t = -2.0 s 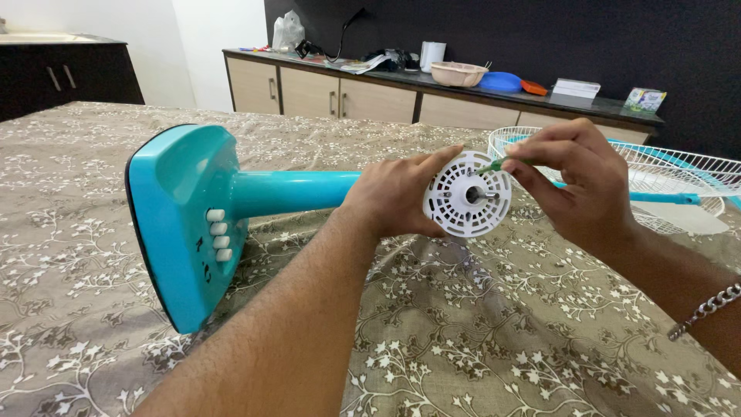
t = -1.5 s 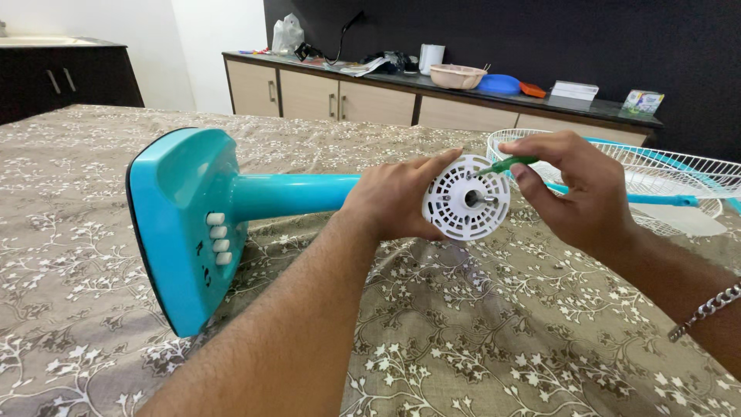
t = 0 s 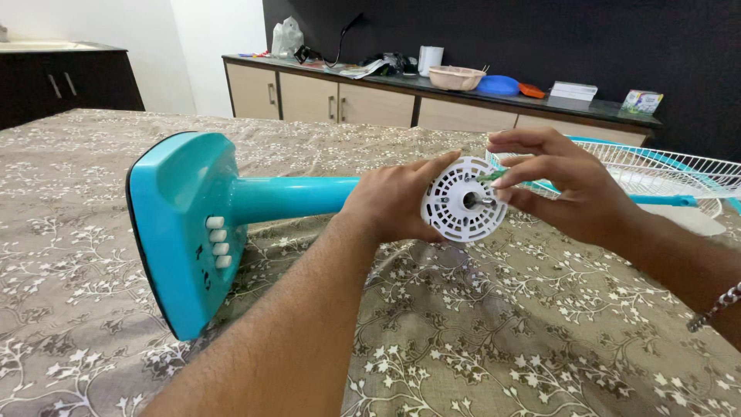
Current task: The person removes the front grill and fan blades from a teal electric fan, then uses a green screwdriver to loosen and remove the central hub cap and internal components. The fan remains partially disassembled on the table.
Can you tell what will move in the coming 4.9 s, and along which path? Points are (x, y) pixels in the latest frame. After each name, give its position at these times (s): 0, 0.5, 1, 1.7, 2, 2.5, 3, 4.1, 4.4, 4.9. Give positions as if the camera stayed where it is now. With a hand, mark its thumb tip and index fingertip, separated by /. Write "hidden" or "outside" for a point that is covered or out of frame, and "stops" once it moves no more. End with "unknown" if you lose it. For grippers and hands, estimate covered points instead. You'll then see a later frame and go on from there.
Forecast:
green screwdriver: (500, 174) (496, 173) (516, 165) (487, 184) (483, 179) (494, 171) (490, 177) (526, 142) (530, 179) (521, 174)
left hand: (448, 247)/(456, 150) (448, 250)/(455, 150) (447, 253)/(458, 158) (451, 255)/(462, 164) (449, 252)/(461, 160) stops
right hand: (509, 194)/(502, 179) (498, 194)/(496, 170) (500, 170)/(498, 170) (476, 200)/(480, 187) (478, 193)/(484, 175) (479, 184)/(488, 176) (468, 197)/(488, 191) (538, 152)/(539, 142) (535, 183)/(535, 168) (520, 182)/(525, 166)

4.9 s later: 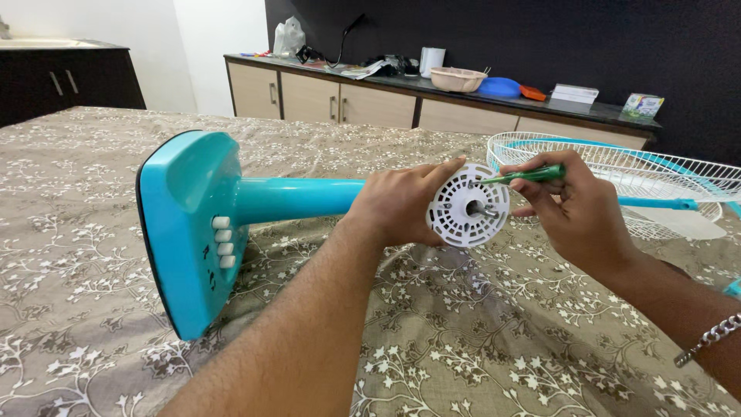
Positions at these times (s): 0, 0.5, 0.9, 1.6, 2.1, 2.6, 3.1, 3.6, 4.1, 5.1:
green screwdriver: (523, 176) (525, 174) (527, 173) (524, 173) (507, 179) (510, 180) (501, 188) (519, 174) (496, 197) (517, 176)
right hand: (522, 185)/(528, 168) (524, 182)/(530, 166) (525, 183)/(531, 165) (522, 182)/(528, 166) (507, 193)/(509, 163) (511, 194)/(509, 167) (509, 207)/(508, 186) (505, 182)/(500, 173) (484, 208)/(480, 191) (508, 179)/(506, 168)

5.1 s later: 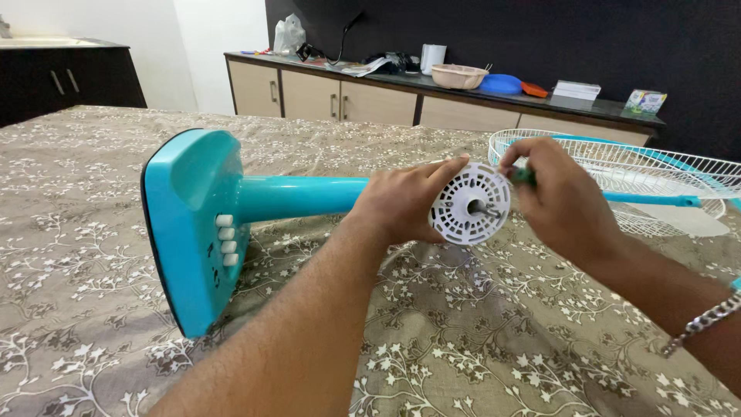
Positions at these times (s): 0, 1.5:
green screwdriver: (521, 176) (524, 214)
left hand: (449, 249)/(467, 158) (458, 235)/(448, 140)
right hand: (512, 178)/(510, 167) (499, 221)/(507, 215)

